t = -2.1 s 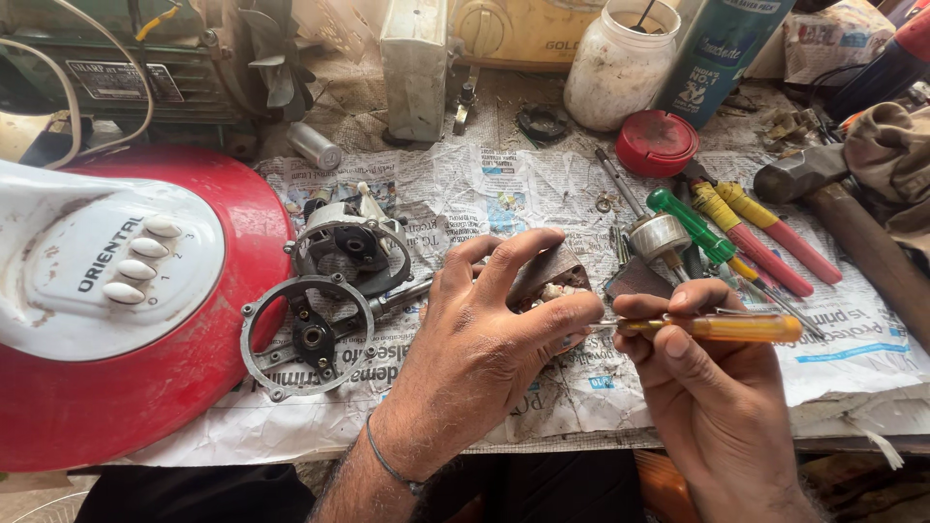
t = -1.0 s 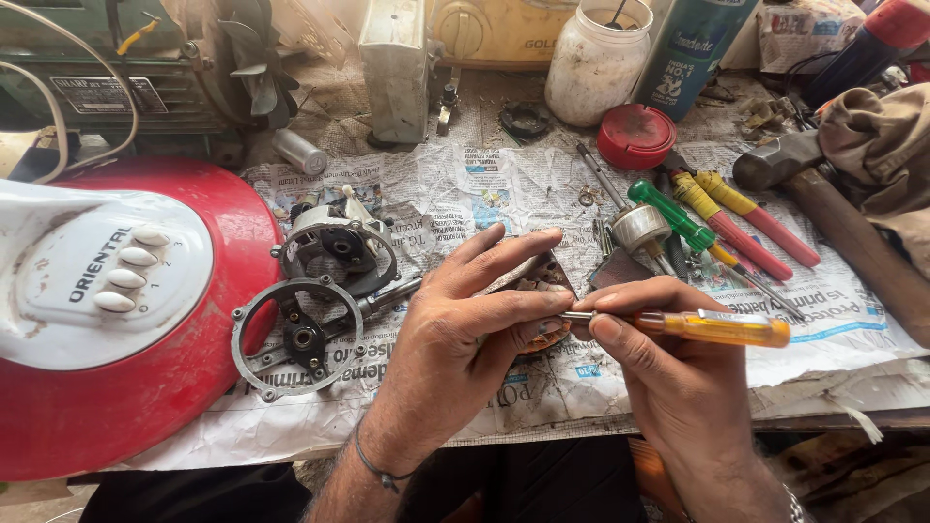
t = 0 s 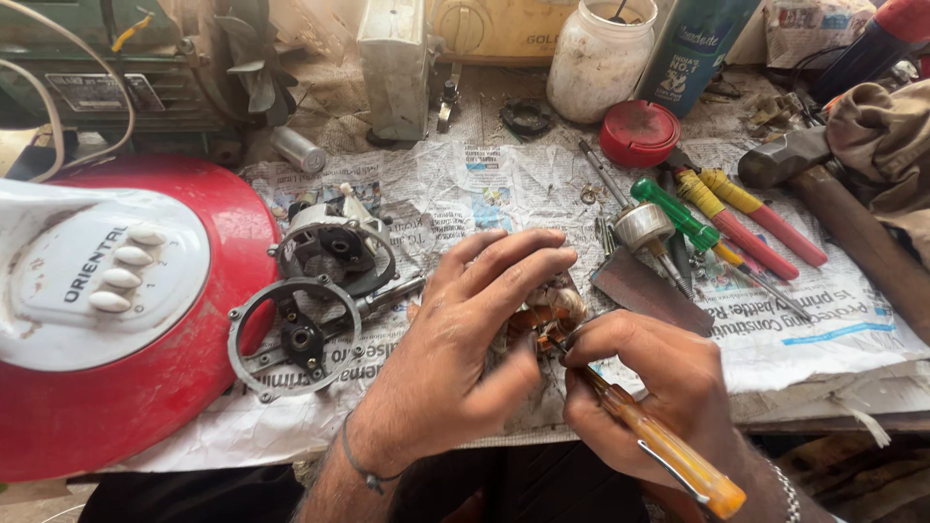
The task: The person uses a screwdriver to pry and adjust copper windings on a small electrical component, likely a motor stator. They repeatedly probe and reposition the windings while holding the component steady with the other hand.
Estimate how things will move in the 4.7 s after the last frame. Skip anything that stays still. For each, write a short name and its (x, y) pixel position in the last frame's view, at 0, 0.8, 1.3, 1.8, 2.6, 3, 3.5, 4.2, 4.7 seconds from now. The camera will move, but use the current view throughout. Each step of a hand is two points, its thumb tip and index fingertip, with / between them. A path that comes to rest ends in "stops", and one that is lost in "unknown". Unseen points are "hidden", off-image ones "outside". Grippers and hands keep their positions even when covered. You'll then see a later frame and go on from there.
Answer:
yellow-handled tester screwdriver: (644, 426) (608, 396) (617, 389) (619, 393) (611, 392) (616, 392) (609, 385) (600, 382) (602, 378)
left hand: (527, 351)/(566, 250) (529, 375)/(561, 261) (530, 373)/(566, 258) (529, 377)/(567, 258) (527, 381)/(566, 259) (526, 379)/(563, 260) (533, 373)/(564, 258) stops
right hand: (575, 384)/(580, 357) (541, 365)/(562, 349) (552, 358)/(568, 351) (551, 368)/(568, 352) (548, 374)/(573, 360) (552, 373)/(571, 357) (547, 353)/(564, 336) (538, 355)/(548, 329) (541, 357)/(544, 326)

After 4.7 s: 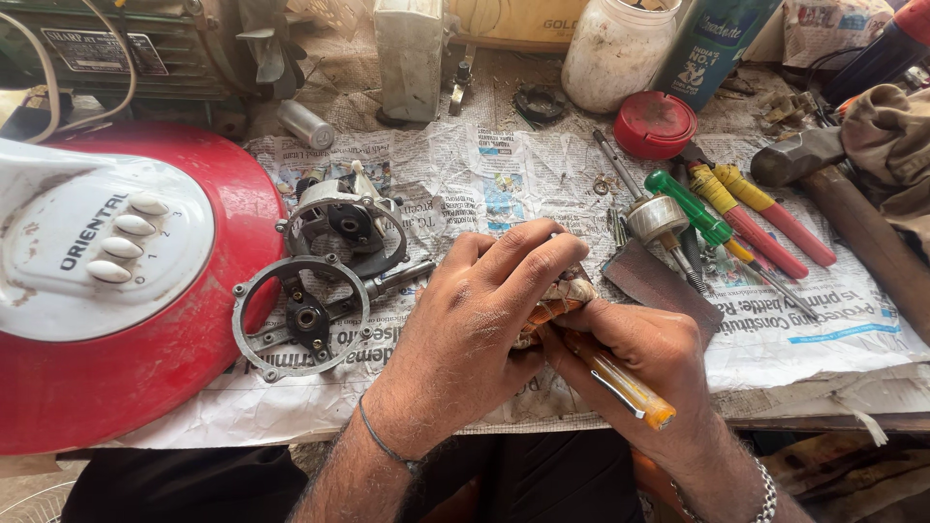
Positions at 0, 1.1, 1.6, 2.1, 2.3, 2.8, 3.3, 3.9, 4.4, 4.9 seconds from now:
yellow-handled tester screwdriver: (607, 370) (605, 370) (607, 370) (660, 392) (727, 416) (719, 399) (742, 320) (731, 472) (567, 471) (519, 417)
motor stator with copper windings: (546, 293) (547, 294) (547, 294) (544, 285) (547, 279) (560, 261) (566, 251) (567, 283) stops
left hand: (542, 366)/(581, 244) (542, 364)/(581, 242) (544, 364)/(580, 242) (539, 353)/(579, 230) (548, 346)/(568, 215) (554, 327)/(559, 213) (555, 317)/(544, 200) (579, 384)/(586, 235) (615, 392)/(655, 266) (638, 444)/(650, 256)
right hand: (547, 347)/(551, 316) (549, 344)/(559, 317) (546, 347)/(555, 320) (585, 335)/(592, 318) (674, 327)/(689, 322) (666, 318)/(725, 315) (682, 282)/(714, 264) (674, 384)/(707, 293) (504, 502)/(475, 356) (510, 431)/(463, 351)

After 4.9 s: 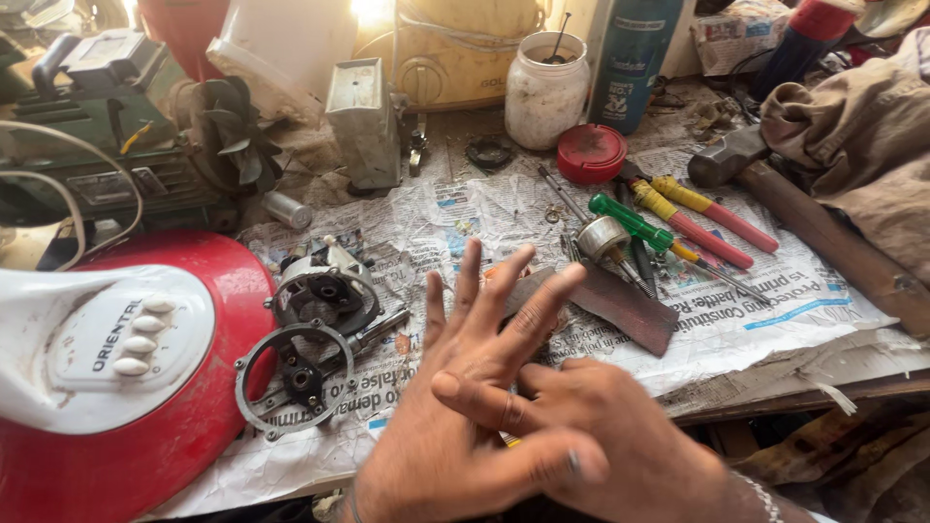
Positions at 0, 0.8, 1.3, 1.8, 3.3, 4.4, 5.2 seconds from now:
yellow-handled tester screwdriver: (511, 439) (778, 366) (656, 318) (646, 330) (666, 315) (633, 424) (603, 408)
motor stator with copper windings: (523, 298) (523, 298) (527, 324) (529, 308) (504, 314) (514, 314) (533, 318)
left hand: (595, 444)/(578, 275) (507, 386)/(444, 248) (509, 377)/(488, 297) (507, 359)/(489, 293) (525, 371)/(496, 283) (545, 366)/(513, 260) (532, 385)/(542, 281)
right hand: (508, 454)/(450, 385) (730, 313)/(725, 244) (607, 312)/(617, 276) (606, 326)/(608, 281) (584, 359)/(658, 251) (579, 395)/(597, 372) (554, 391)/(570, 366)

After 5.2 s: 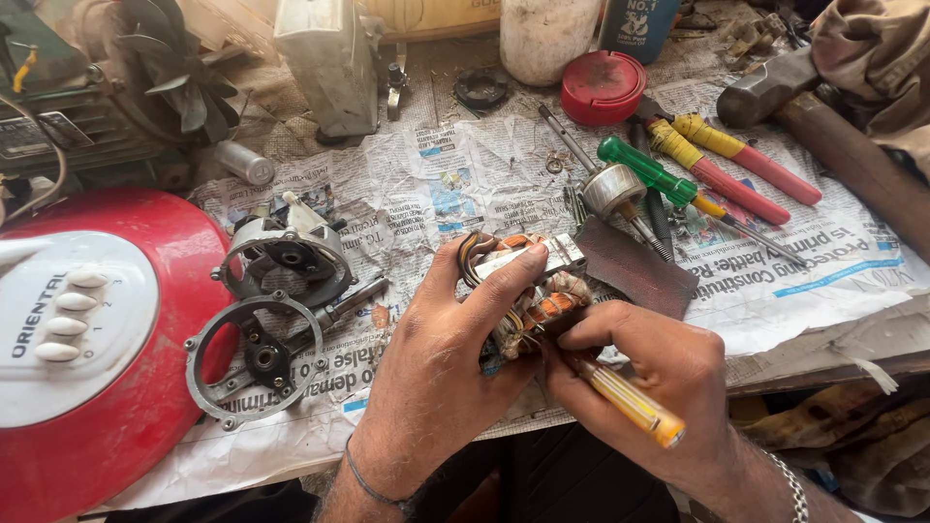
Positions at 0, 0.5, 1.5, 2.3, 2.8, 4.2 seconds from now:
yellow-handled tester screwdriver: (607, 384) (615, 385) (618, 382) (598, 399) (599, 407) (586, 405)
motor stator with copper windings: (529, 291) (534, 290) (535, 291) (514, 299) (501, 306) (509, 303)
left hand: (529, 359)/(541, 245) (537, 363)/(547, 248) (532, 364)/(545, 249) (523, 364)/(526, 257) (503, 374)/(513, 267) (506, 370)/(514, 267)
right hand: (553, 364)/(572, 338) (555, 356)/(578, 340) (553, 356)/(575, 344) (535, 374)/(562, 356) (533, 378)/(564, 367) (537, 380)/(566, 363)

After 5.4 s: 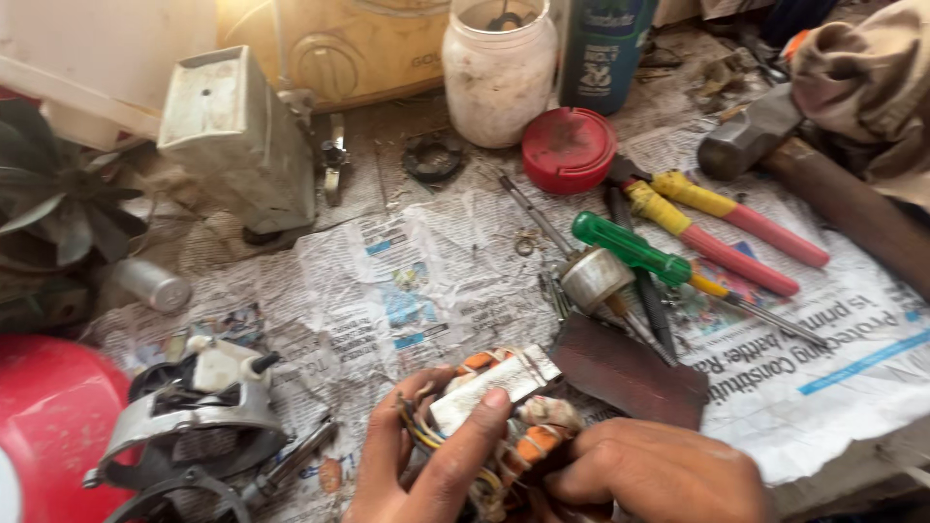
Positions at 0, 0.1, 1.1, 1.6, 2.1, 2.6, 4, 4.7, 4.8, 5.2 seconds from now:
yellow-handled tester screwdriver: hidden hidden (553, 506) (561, 470) (553, 448) (569, 463) (586, 482) (589, 483) (599, 487) (609, 506)
motor stator with copper windings: (494, 418) (490, 420) (458, 400) (481, 387) (482, 389) (482, 390) (498, 392) (501, 394) (500, 401) (497, 406)
left hand: (492, 454)/(504, 396) (488, 451)/(499, 397) (439, 432)/(443, 385) (488, 448)/(474, 355) (496, 445)/(483, 343) (506, 451)/(486, 350) (520, 466)/(501, 371) (517, 466)/(498, 372) (523, 465)/(501, 373) (522, 476)/(495, 384)
right hand: (555, 509)/(574, 492) (554, 507)/(571, 492) (514, 506)/(534, 485) (522, 472)/(540, 446) (521, 455)/(535, 432) (525, 467)/(537, 436) (544, 483)/(549, 449) (540, 476)/(548, 443) (540, 475)/(552, 441) (541, 491)/(556, 457)

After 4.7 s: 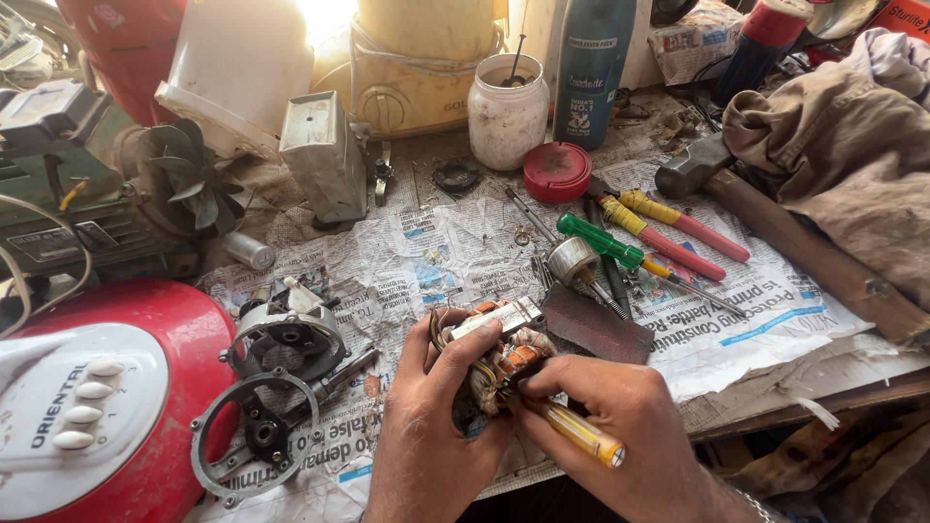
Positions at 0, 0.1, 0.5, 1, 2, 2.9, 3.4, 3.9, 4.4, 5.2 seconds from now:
yellow-handled tester screwdriver: (562, 420) (570, 421) (577, 435) (574, 441) (567, 443) (554, 448) (554, 445) (557, 441) (542, 456) (542, 432)
left hand: (508, 411)/(495, 327) (512, 409)/(497, 327) (511, 416)/(492, 333) (501, 421)/(485, 336) (496, 418)/(479, 335) (491, 420)/(474, 338) (492, 417)/(472, 338) (491, 420)/(471, 336) (486, 414)/(459, 328) (486, 415)/(461, 332)
right hand: (525, 415)/(532, 388) (525, 413)/(535, 386) (525, 425)/(538, 397) (520, 425)/(533, 404) (516, 428)/(529, 403) (503, 430)/(523, 406) (499, 430)/(524, 405) (506, 430)/(523, 404) (499, 446)/(511, 411) (491, 425)/(502, 397)

